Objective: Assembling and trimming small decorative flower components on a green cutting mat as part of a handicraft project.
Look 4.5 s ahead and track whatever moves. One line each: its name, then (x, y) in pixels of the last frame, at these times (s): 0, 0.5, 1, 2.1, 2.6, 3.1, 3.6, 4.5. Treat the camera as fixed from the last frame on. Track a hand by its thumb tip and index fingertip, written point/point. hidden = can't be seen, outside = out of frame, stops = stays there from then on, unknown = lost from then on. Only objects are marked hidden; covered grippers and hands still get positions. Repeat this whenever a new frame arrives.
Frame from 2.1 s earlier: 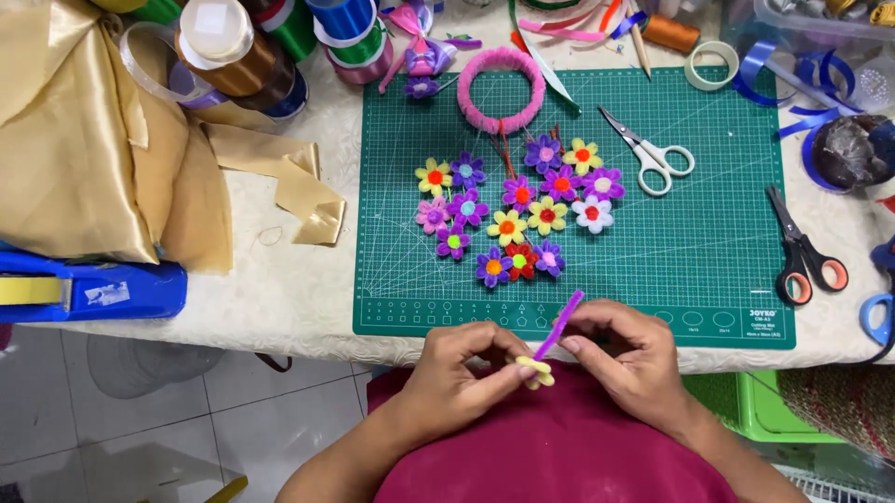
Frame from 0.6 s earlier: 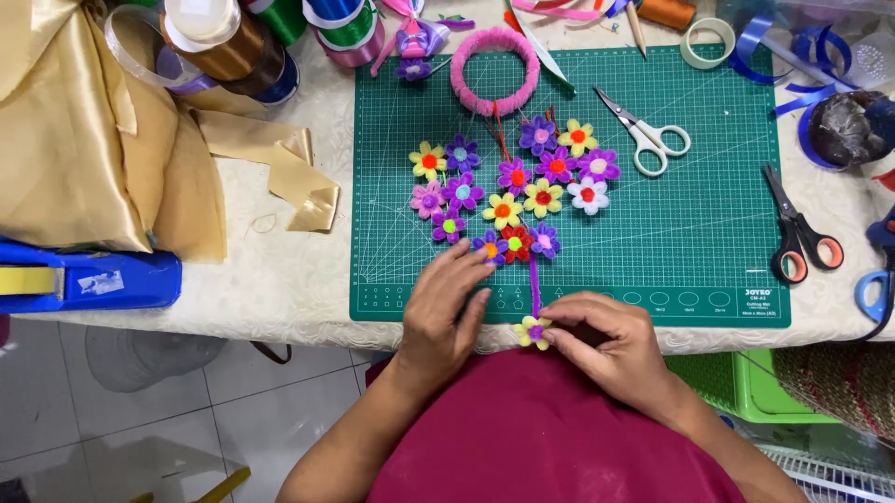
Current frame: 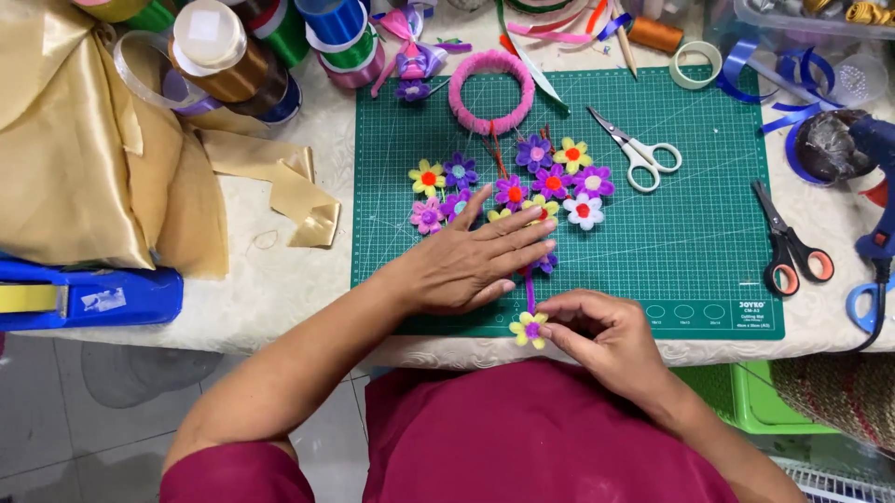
yellow pipe-cleaner flower with purple stem: (530, 328) (527, 320) (524, 291) (525, 289) (525, 289) (526, 289) (524, 285) (529, 337)
left hand: (515, 280)/(555, 243) (511, 275)/(562, 241) (511, 285)/(564, 245) (418, 265)/(418, 248) (474, 301)/(476, 283) (496, 306)/(496, 289) (500, 301)/(503, 280) (516, 331)/(511, 332)
right hand: (542, 327)/(539, 309) (537, 319)/(532, 302) (538, 287)/(534, 276) (625, 290)/(622, 282) (552, 300)/(551, 292) (543, 295)/(548, 287) (553, 301)/(553, 288) (539, 344)/(540, 321)

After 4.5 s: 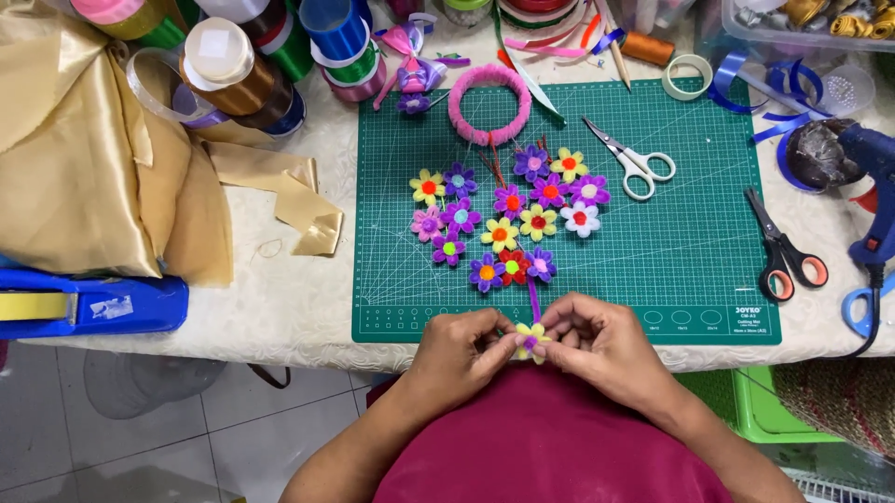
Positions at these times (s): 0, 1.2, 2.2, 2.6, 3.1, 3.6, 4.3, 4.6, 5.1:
yellow pipe-cleaner flower with purple stem: (530, 341) (430, 90) (480, 43) (491, 78) (490, 96) (520, 129) (498, 91) (449, 93) (286, 25)
small white-handled scissors: (629, 158) (626, 162) (648, 148) (657, 130) (670, 139) (567, 159) (556, 129) (516, 98) (461, 65)
left hand: (517, 335)/(512, 336) (435, 109)/(425, 86) (484, 60)/(469, 52) (494, 92)/(489, 65) (497, 111)/(488, 95) (527, 145)/(516, 133) (497, 106)/(497, 88) (512, 110)/(508, 104) (350, 49)/(359, 49)
right hand: (540, 348)/(541, 326) (652, 173)/(658, 174) (669, 164)/(677, 148) (669, 146)/(688, 136) (689, 158)/(699, 142) (580, 174)/(574, 150) (568, 155)/(559, 155) (527, 131)/(519, 123) (468, 114)/(499, 79)

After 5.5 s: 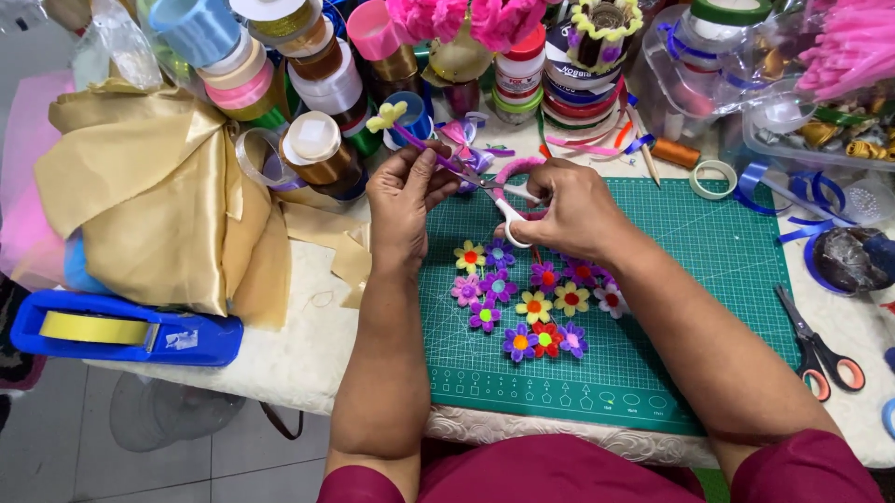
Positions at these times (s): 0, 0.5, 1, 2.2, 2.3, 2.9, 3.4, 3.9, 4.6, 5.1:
yellow pipe-cleaner flower with purple stem: (389, 119) (387, 120) (388, 119) (376, 124) (376, 124) (371, 129) (367, 132) (367, 135) (372, 139) (381, 147)
small white-handled scissors: (494, 189) (490, 192) (482, 196) (465, 195) (465, 196) (457, 195) (450, 193) (447, 194) (446, 197) (448, 203)
left hand: (432, 148)/(438, 147) (429, 151)/(435, 147) (427, 151)/(433, 147) (414, 152)/(421, 150) (413, 152)/(420, 150) (401, 153)/(407, 154) (395, 154)/(401, 155) (391, 156)/(395, 158) (390, 158)/(396, 162) (400, 165)/(405, 168)
right hand: (517, 228)/(537, 207) (508, 227)/(533, 206) (505, 233)/(523, 220) (486, 231)/(512, 223) (488, 229)/(514, 222) (481, 231)/(507, 220) (473, 227)/(503, 220) (469, 229)/(498, 221) (467, 224)/(492, 222) (465, 229)/(486, 225)

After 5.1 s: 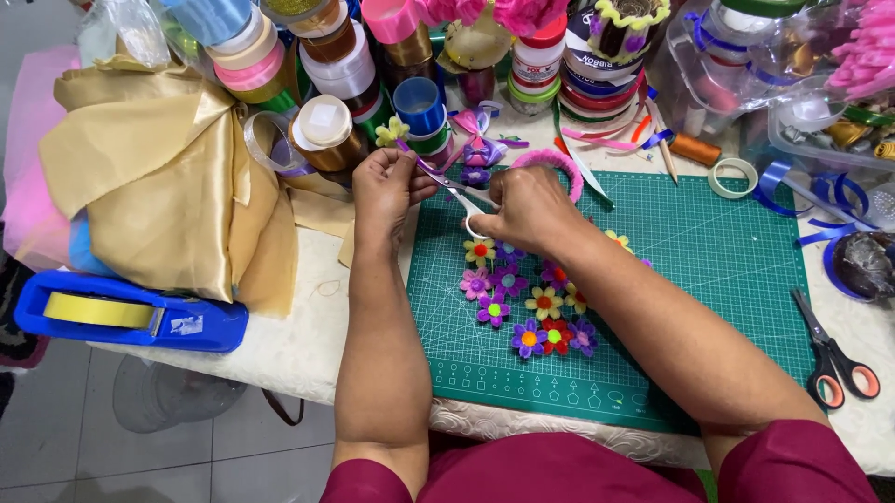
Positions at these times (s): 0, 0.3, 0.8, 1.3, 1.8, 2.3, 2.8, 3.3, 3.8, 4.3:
yellow pipe-cleaner flower with purple stem: (393, 134) (395, 135) (401, 138) (414, 148) stops

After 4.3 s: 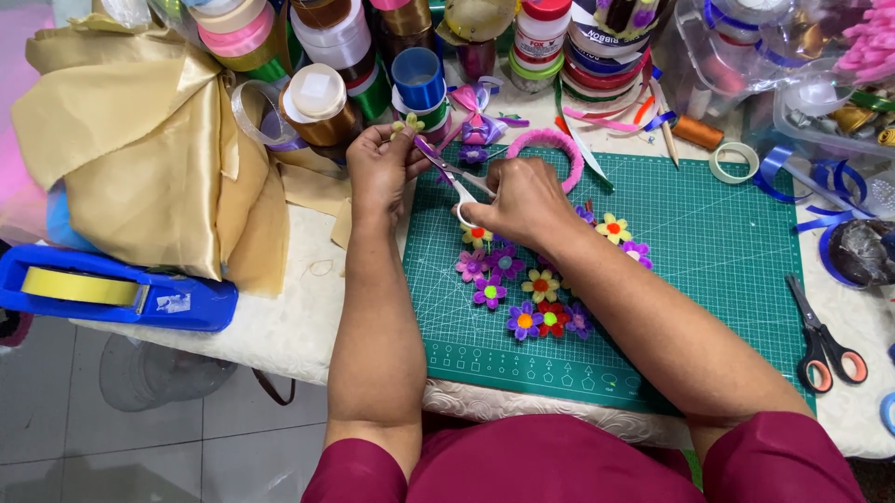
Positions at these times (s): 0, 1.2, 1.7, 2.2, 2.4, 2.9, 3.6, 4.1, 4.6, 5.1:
yellow pipe-cleaner flower with purple stem: (410, 127) (413, 128) (412, 128) (413, 128) (413, 128) (411, 127) (413, 128) (415, 128) (405, 127) (393, 115)
small white-handled scissors: (457, 183) (460, 185) (459, 186) (459, 187) (460, 186) (461, 187) (459, 185) (462, 183) (466, 183) (475, 194)
left hand: (409, 123)/(408, 124) (413, 126)/(413, 122) (413, 124)/(412, 122) (415, 124)/(413, 122) (415, 124)/(414, 121) (412, 124)/(411, 121) (410, 128)/(413, 123) (416, 129)/(418, 125) (408, 127)/(406, 120) (401, 124)/(396, 102)
right hand: (469, 213)/(493, 206) (472, 216)/(495, 210) (469, 212)/(491, 209) (465, 211)/(493, 210) (466, 211)/(493, 211) (469, 210)/(492, 213) (465, 207)/(489, 217) (469, 204)/(491, 211) (476, 206)/(493, 213) (480, 215)/(495, 231)

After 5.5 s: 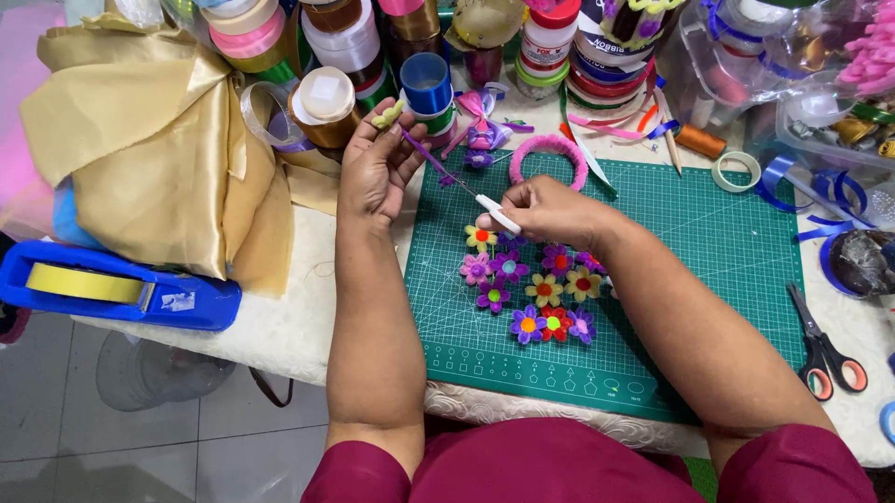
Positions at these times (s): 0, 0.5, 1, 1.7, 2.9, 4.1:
yellow pipe-cleaner flower with purple stem: (390, 116) (391, 106) (389, 98) (394, 99) (410, 109) (412, 112)
small white-handled scissors: (484, 201) (479, 196) (479, 185) (473, 183) stops
left hand: (398, 125)/(393, 102) (404, 118)/(398, 107) (426, 124)/(426, 126) (428, 127)/(431, 130) stops
right hand: (489, 224)/(512, 239) (486, 224)/(506, 234) (488, 216)/(520, 208) (488, 216)/(518, 215) stops

